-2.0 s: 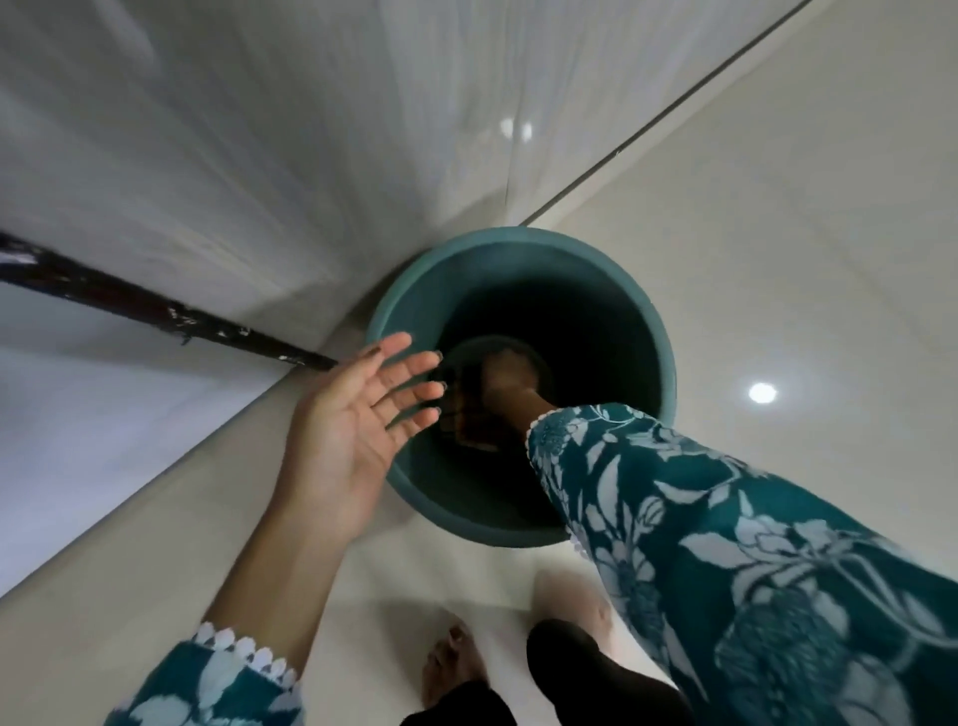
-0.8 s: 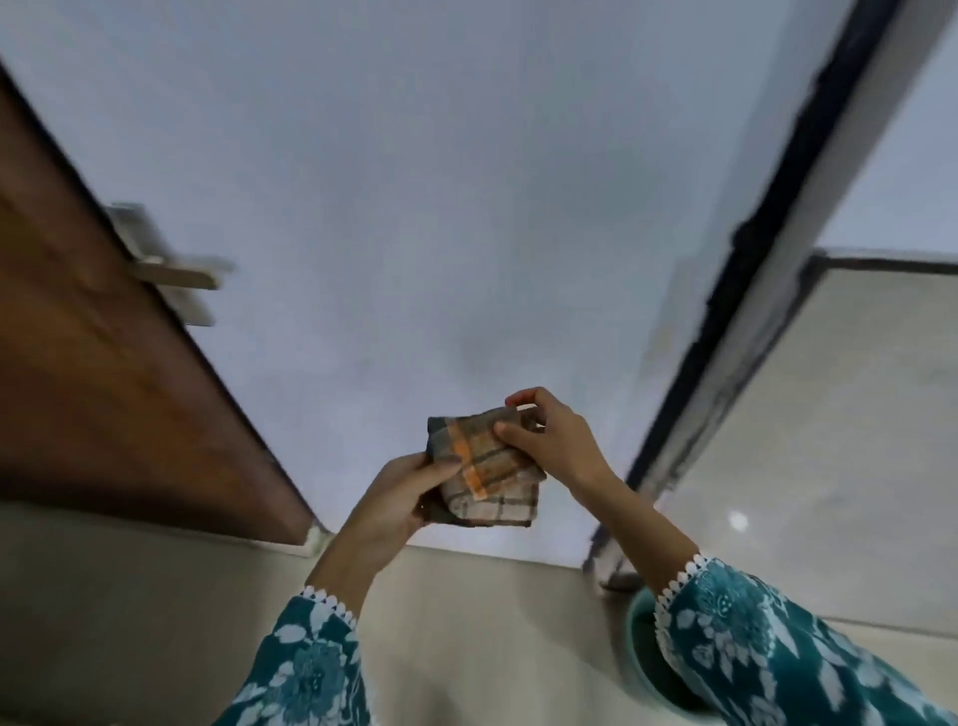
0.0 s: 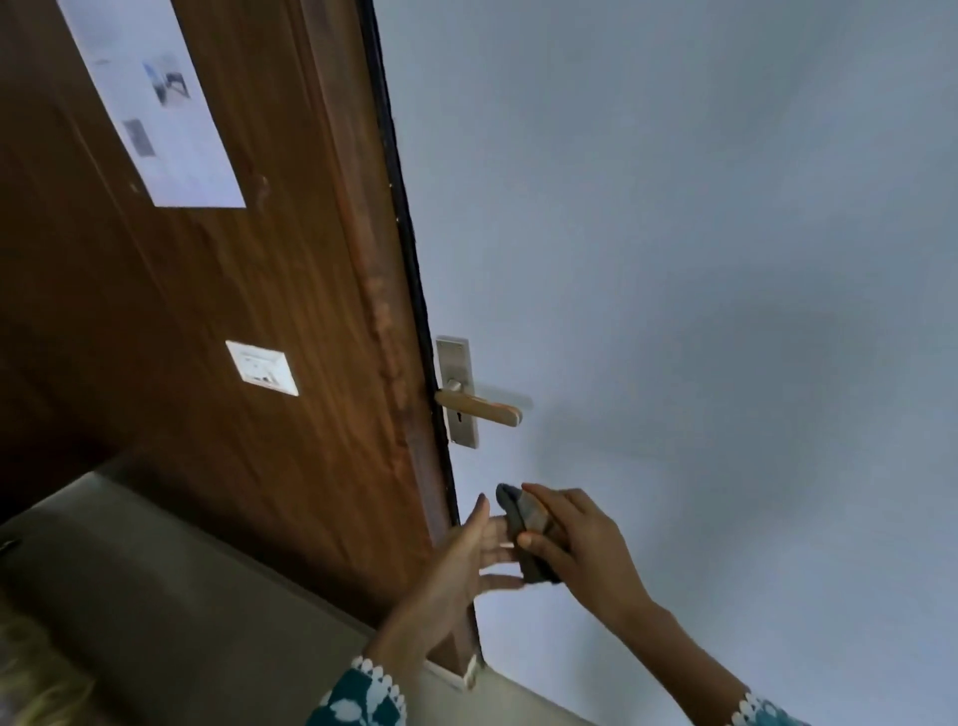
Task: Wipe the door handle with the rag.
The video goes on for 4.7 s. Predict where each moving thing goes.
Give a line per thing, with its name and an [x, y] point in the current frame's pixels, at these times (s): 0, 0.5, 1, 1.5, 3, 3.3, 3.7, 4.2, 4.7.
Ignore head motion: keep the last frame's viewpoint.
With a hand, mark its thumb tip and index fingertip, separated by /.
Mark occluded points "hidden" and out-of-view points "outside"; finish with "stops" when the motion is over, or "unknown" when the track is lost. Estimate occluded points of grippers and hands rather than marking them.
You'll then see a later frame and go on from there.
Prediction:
brown plaid rag: [530, 533] [468, 384] [463, 386] [457, 377] [464, 386] [469, 389] [463, 382] [464, 392] [481, 391]
left hand: [485, 498]/[529, 521] [346, 385]/[354, 375] [393, 324]/[363, 285] stops
right hand: [515, 529]/[520, 485] [470, 380]/[471, 368] [429, 388]/[434, 385] [420, 371]/[423, 360] [427, 387]/[426, 379] [478, 396]/[472, 388] [470, 386]/[467, 376] [472, 397]/[468, 385] [471, 407]/[465, 390]

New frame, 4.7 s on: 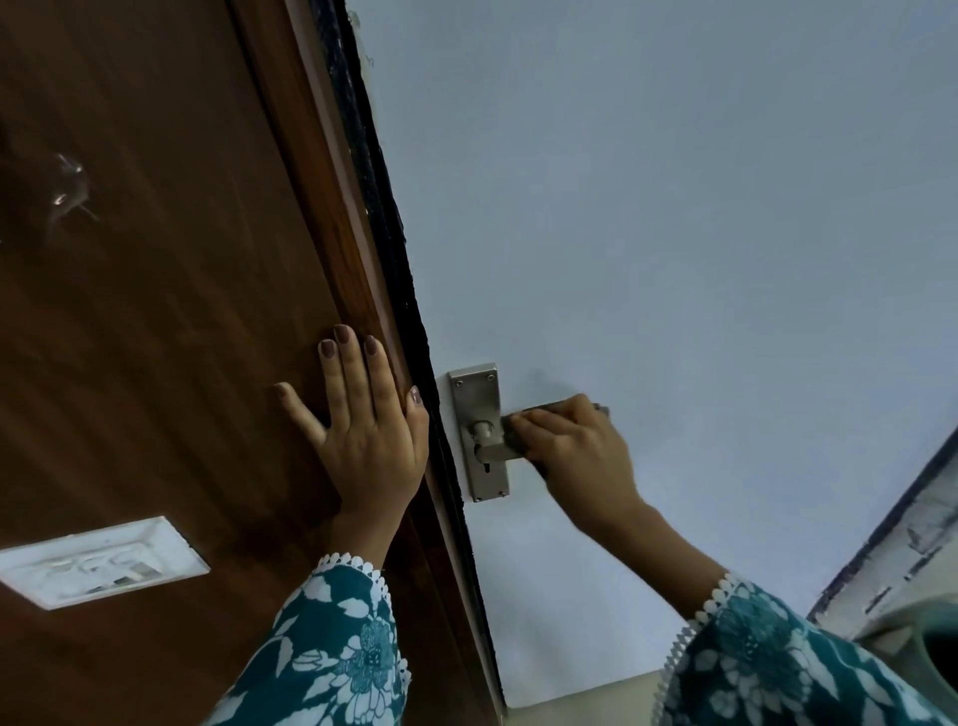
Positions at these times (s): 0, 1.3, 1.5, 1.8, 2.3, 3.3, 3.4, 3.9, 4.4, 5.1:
brown plaid rag: [542, 419] [621, 468] [597, 461] [582, 481] [557, 493] [480, 512] [491, 516] [487, 516] [536, 440] [561, 433]
right hand: [532, 444]/[516, 427] [633, 446]/[627, 416] [608, 449]/[601, 414] [598, 456]/[602, 428] [575, 470]/[564, 454] [487, 478]/[462, 469] [502, 479]/[473, 478] [489, 482]/[467, 470] [549, 439]/[540, 391] [582, 436]/[560, 418]

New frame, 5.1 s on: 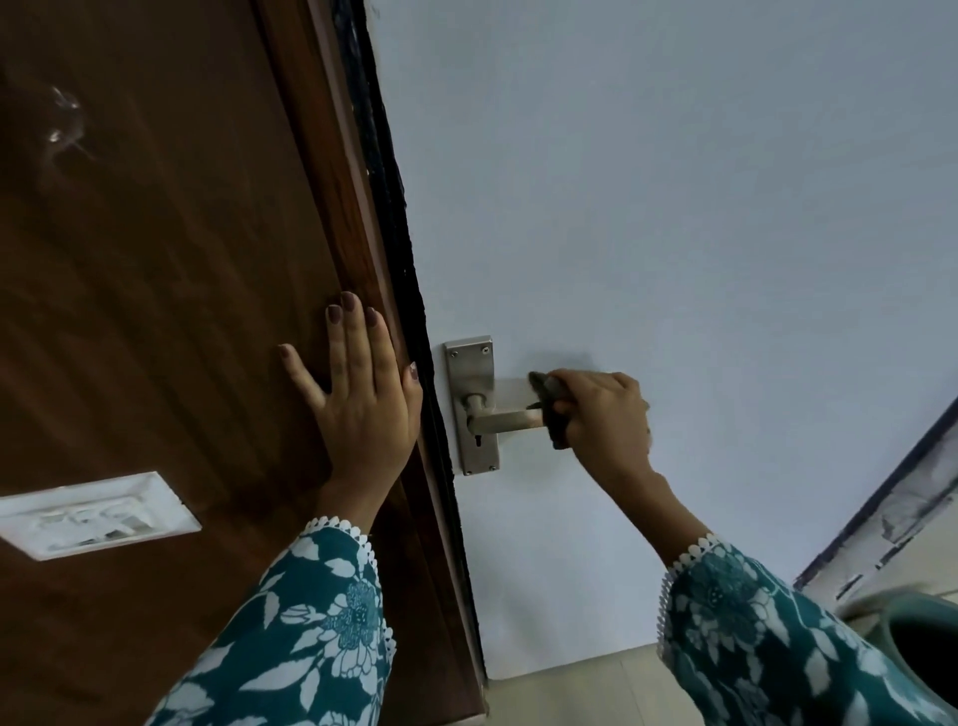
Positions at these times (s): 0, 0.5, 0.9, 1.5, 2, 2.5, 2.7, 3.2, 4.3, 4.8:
brown plaid rag: [552, 407] [531, 399] [546, 399] [564, 396] [534, 406] [567, 424] [541, 420] [576, 409] [538, 429] [489, 444]
right hand: [573, 410]/[552, 392] [530, 408]/[511, 387] [525, 408]/[514, 389] [562, 407]/[544, 382] [490, 420]/[483, 404] [552, 418]/[552, 401] [515, 414]/[520, 405] [531, 414]/[539, 397] [577, 418]/[550, 408] [516, 431]/[512, 416]

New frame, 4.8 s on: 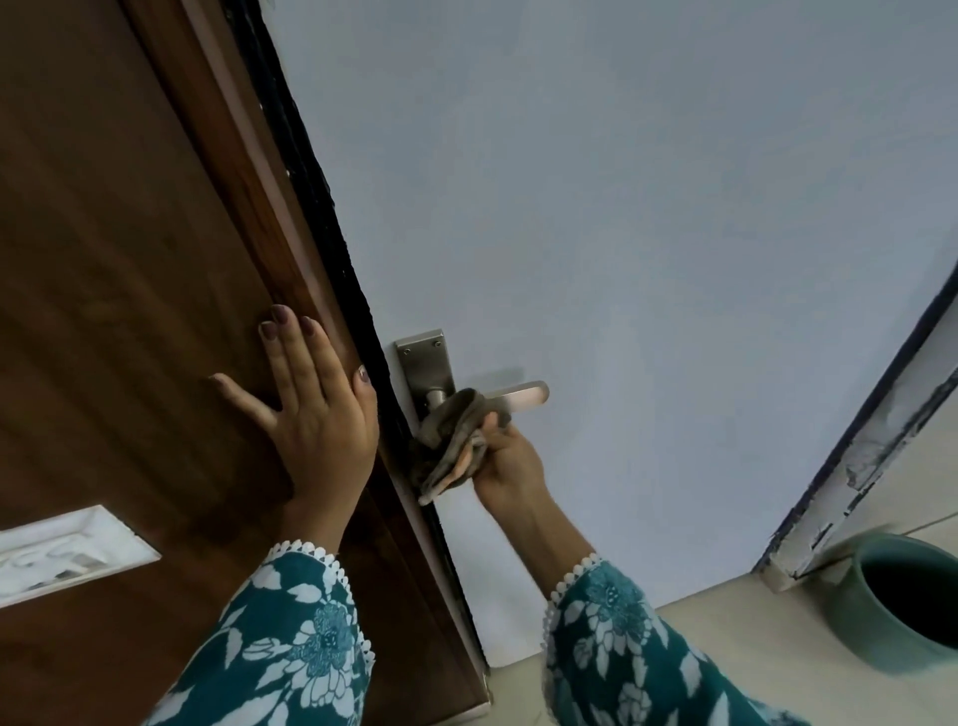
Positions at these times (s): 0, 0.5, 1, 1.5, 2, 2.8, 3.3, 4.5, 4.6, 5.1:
brown plaid rag: [454, 439] [516, 417] [523, 416] [441, 436] [491, 473] [543, 389] [558, 426] [513, 493] [509, 496] [512, 523]
left hand: [348, 360]/[290, 315] [350, 363]/[295, 318] [348, 363]/[295, 318] [347, 363]/[293, 319] [352, 363]/[296, 321] [350, 365]/[301, 321] [350, 364]/[302, 320] [461, 452]/[482, 446] [461, 453]/[483, 444] [495, 457]/[532, 473]
right hand: [480, 423]/[474, 408] [541, 404]/[531, 389] [550, 399]/[542, 386] [469, 425]/[467, 402] [484, 458]/[480, 415] [506, 400]/[499, 375] [561, 411]/[549, 383] [563, 444]/[530, 473] [556, 448]/[513, 466] [515, 511]/[510, 490]

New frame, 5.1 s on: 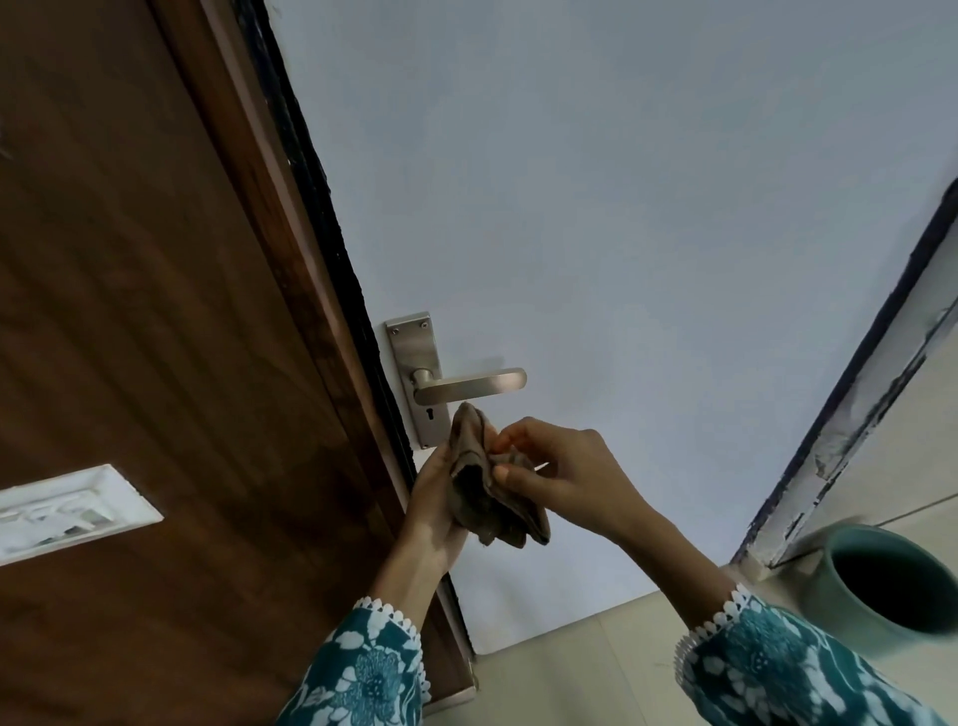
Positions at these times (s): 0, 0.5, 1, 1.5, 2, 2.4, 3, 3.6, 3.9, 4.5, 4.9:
brown plaid rag: [488, 482] [523, 495] [499, 521] [540, 498] [476, 380] [466, 372] [506, 373] [464, 381] [459, 383] [503, 413] [474, 419]
left hand: [474, 426]/[509, 442] [476, 444]/[499, 454] [484, 478]/[499, 461] [516, 473]/[503, 460] [350, 382]/[380, 387] [317, 340]/[266, 294] [336, 324]/[268, 277] [340, 328]/[272, 286] stops
right hand: [489, 467]/[486, 450] [530, 395]/[514, 398] [505, 474]/[495, 434] [516, 459]/[514, 413] [470, 388]/[462, 342] [397, 396]/[414, 374] [487, 392]/[484, 355] [460, 393]/[432, 362] [459, 396]/[458, 365] [501, 391]/[495, 393] [487, 385]/[477, 385]

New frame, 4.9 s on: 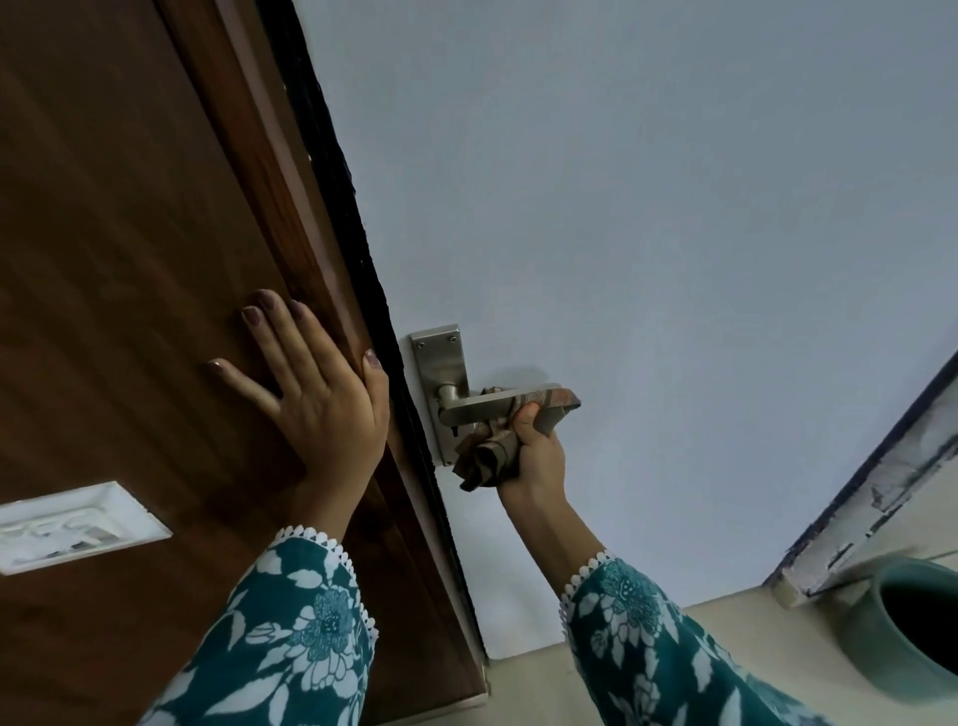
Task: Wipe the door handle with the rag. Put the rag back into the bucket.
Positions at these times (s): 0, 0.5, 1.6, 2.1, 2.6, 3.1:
brown plaid rag: [503, 440] [478, 480] outside outside outside [950, 624]
left hand: [355, 340]/[282, 300] [359, 350]/[286, 306] outside outside outside [919, 574]/[912, 566]
right hand: [518, 405]/[508, 403] [481, 438]/[470, 440] outside outside outside outside/[955, 619]

